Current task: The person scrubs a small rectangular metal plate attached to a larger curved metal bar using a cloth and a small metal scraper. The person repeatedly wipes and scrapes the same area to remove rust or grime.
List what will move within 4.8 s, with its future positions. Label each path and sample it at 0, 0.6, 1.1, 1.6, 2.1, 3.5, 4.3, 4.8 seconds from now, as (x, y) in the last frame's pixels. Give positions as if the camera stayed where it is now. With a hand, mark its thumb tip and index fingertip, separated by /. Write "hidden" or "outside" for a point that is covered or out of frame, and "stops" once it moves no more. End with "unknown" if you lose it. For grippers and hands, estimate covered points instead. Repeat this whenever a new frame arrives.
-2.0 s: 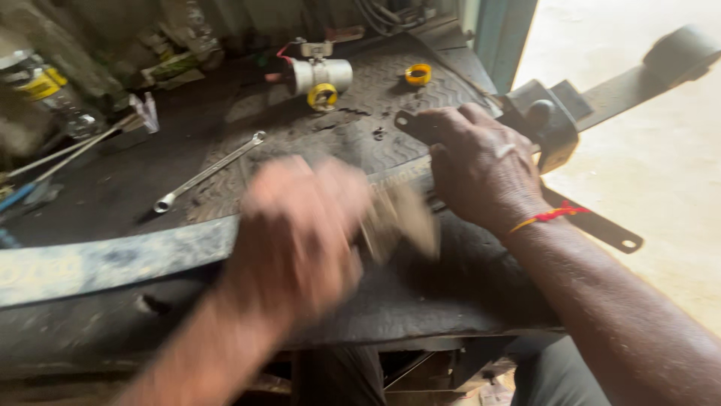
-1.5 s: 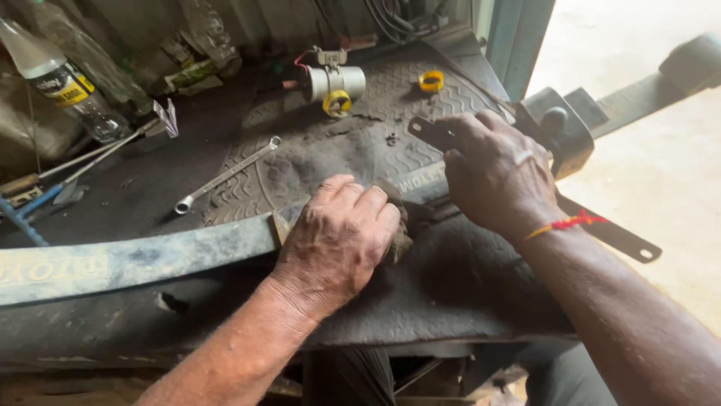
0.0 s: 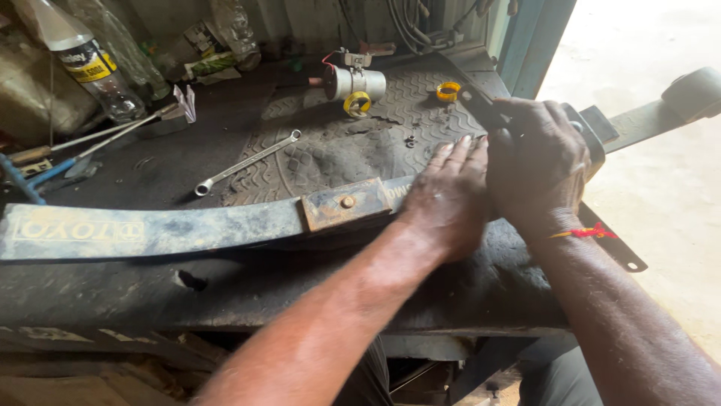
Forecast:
brown cloth rag: hidden (460, 209) (466, 182) (326, 222) (423, 199) hidden (313, 200) (105, 196)
flat metal scraper blade: (482, 111) (504, 102) (494, 107) (479, 117) (460, 129) (445, 149) (445, 151) (433, 155)
left hand: (484, 196)/(496, 155) (439, 208)/(450, 171) (446, 221)/(464, 178) (315, 246)/(289, 184) (425, 186)/(389, 199) (340, 231)/(318, 180) (322, 199)/(305, 172) (128, 198)/(98, 186)
right hand: (501, 123)/(501, 106) (517, 118)/(521, 93) (517, 120)/(515, 104) (503, 128)/(500, 114) (482, 141)/(478, 121) (465, 159)/(460, 140) (469, 160)/(461, 139) (454, 166)/(447, 147)

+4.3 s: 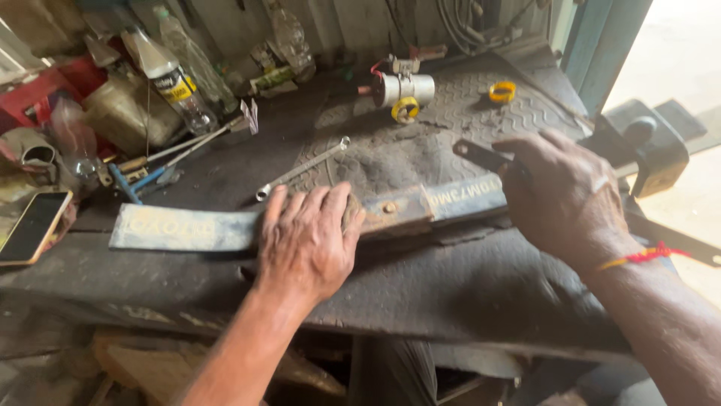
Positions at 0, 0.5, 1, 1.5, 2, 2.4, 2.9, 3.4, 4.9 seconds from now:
brown cloth rag: (354, 208) (182, 205) (317, 208) (433, 211) (329, 216) (378, 111) (342, 94) (348, 97) (374, 149)
flat metal scraper blade: (484, 158) (472, 163) (469, 168) (469, 164) (456, 180) (431, 195) (415, 186) (419, 194) (407, 191)
left hand: (361, 207)/(346, 181) (199, 206)/(177, 196) (343, 199)/(331, 201) (440, 206)/(419, 178) (357, 106)/(343, 117) (346, 14)/(362, 37) (303, 60)/(327, 77) (299, 62)/(323, 72) (315, 70)/(327, 96)
right hand: (509, 167)/(501, 145) (494, 173)/(486, 154) (494, 180)/(484, 158) (491, 175)/(483, 152) (471, 195)/(460, 167) (449, 211)/(437, 184) (434, 197)/(421, 177) (430, 196)/(421, 183) (423, 198)/(415, 183)

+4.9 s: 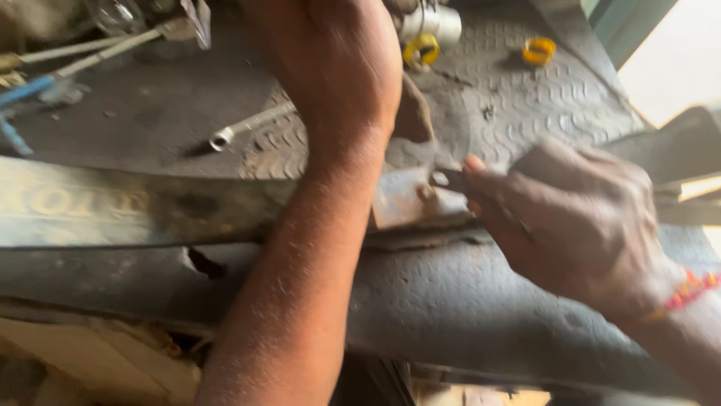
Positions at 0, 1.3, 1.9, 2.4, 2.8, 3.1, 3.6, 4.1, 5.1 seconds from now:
brown cloth rag: (411, 107) (385, 7) (401, 9) (394, 14) (396, 21) (395, 15) (394, 13) (392, 13) (402, 16)
flat metal scraper blade: (451, 180) (453, 186) (453, 183) (441, 180) (444, 184) (444, 182) (448, 179) (456, 191) (440, 226)
left hand: outside outside outside outside outside outside outside/(348, 1) outside outside/(363, 17)
right hand: (473, 195)/(469, 172) (473, 204)/(470, 174) (473, 197)/(467, 166) (468, 194)/(454, 168) (463, 189)/(449, 173) (461, 191)/(449, 174) (473, 196)/(464, 169) (472, 202)/(478, 180) (499, 262)/(455, 227)

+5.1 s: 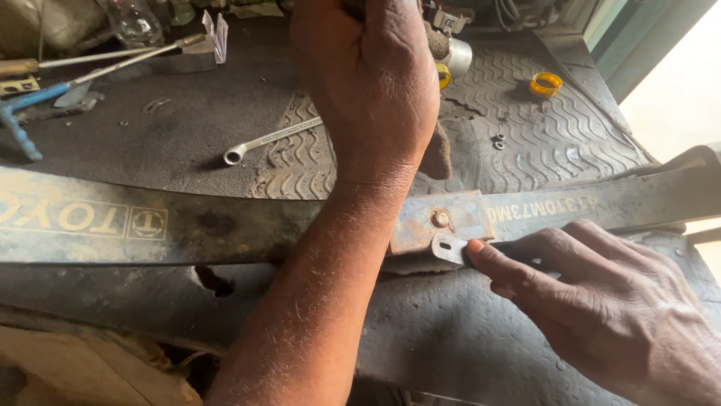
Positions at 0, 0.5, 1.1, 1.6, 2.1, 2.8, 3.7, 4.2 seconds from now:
brown cloth rag: (435, 45) (367, 11) (365, 11) (355, 17) (434, 50) (387, 32) (394, 42) (407, 30)
flat metal scraper blade: (452, 249) (447, 250) (442, 257) (443, 248) (444, 256) (411, 255) (402, 227) (429, 263)
left hand: outside/(395, 43) outside outside/(405, 18) outside/(403, 21) outside/(403, 31) outside/(339, 18) outside/(353, 28) outside/(365, 38)
right hand: (510, 289)/(468, 252) (483, 310)/(458, 255) (471, 306)/(456, 253) (476, 302)/(460, 253) (480, 312)/(462, 258) (454, 304)/(431, 265) (444, 278)/(423, 238) (462, 303)/(444, 262)

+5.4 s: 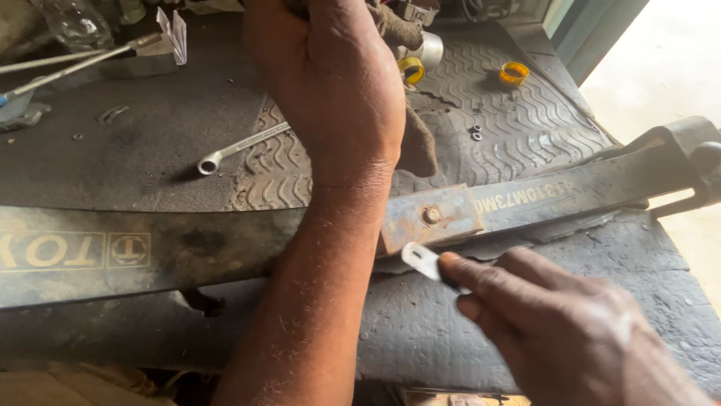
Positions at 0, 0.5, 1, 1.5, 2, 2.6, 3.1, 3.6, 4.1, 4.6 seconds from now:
brown cloth rag: (397, 32) (405, 29) (407, 29) (399, 37) (404, 27) (402, 25) (409, 29) (403, 13) (405, 32) (409, 23)
flat metal scraper blade: (422, 261) (454, 242) (398, 259) (443, 242) (420, 250) (436, 245) (456, 238) (468, 257) (480, 237) (474, 223)
left hand: outside/(352, 44) outside/(349, 27) outside/(367, 33) outside/(357, 41) outside/(363, 40) outside/(368, 33) outside/(362, 24) stops
right hand: (479, 308)/(456, 262) (480, 294)/(462, 249) (459, 308)/(433, 256) (473, 291)/(455, 247) (467, 301)/(448, 255) (481, 299)/(461, 254) (486, 299)/(477, 264) (514, 305)/(495, 264) (515, 287)/(502, 241) (517, 282)/(502, 237)

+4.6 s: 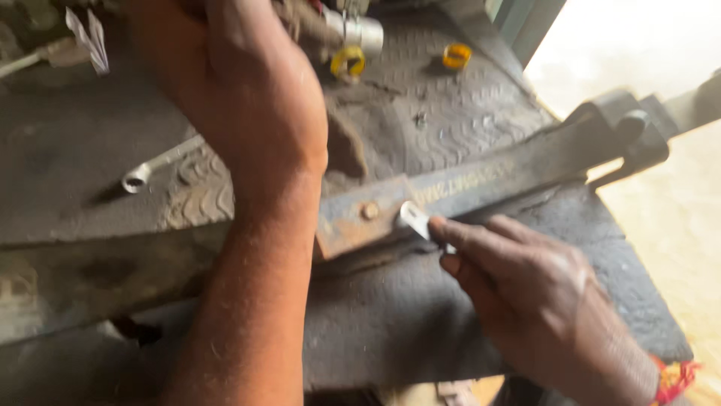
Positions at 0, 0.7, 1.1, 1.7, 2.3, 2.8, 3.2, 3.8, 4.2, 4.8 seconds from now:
brown cloth rag: (310, 27) (319, 35) (322, 36) (321, 50) (311, 39) (313, 55) (299, 39) (310, 22) (306, 43) (315, 51)
flat metal scraper blade: (417, 220) (425, 235) (423, 224) (419, 207) (408, 219) (392, 202) (411, 195) (392, 201) (395, 223) (387, 242)
left hand: outside/(260, 34) outside/(261, 31) outside/(266, 40) outside/(274, 20) outside outside/(266, 26) outside outside/(277, 16) outside/(271, 25) outside/(276, 24)
right hand: (461, 275)/(445, 232) (454, 276)/(440, 232) (455, 274)/(442, 231) (455, 255)/(443, 218) (436, 247)/(421, 211) (431, 242)/(411, 210) (430, 239)/(409, 198) (430, 251)/(405, 206) (430, 267)/(410, 218) (433, 283)/(395, 247)

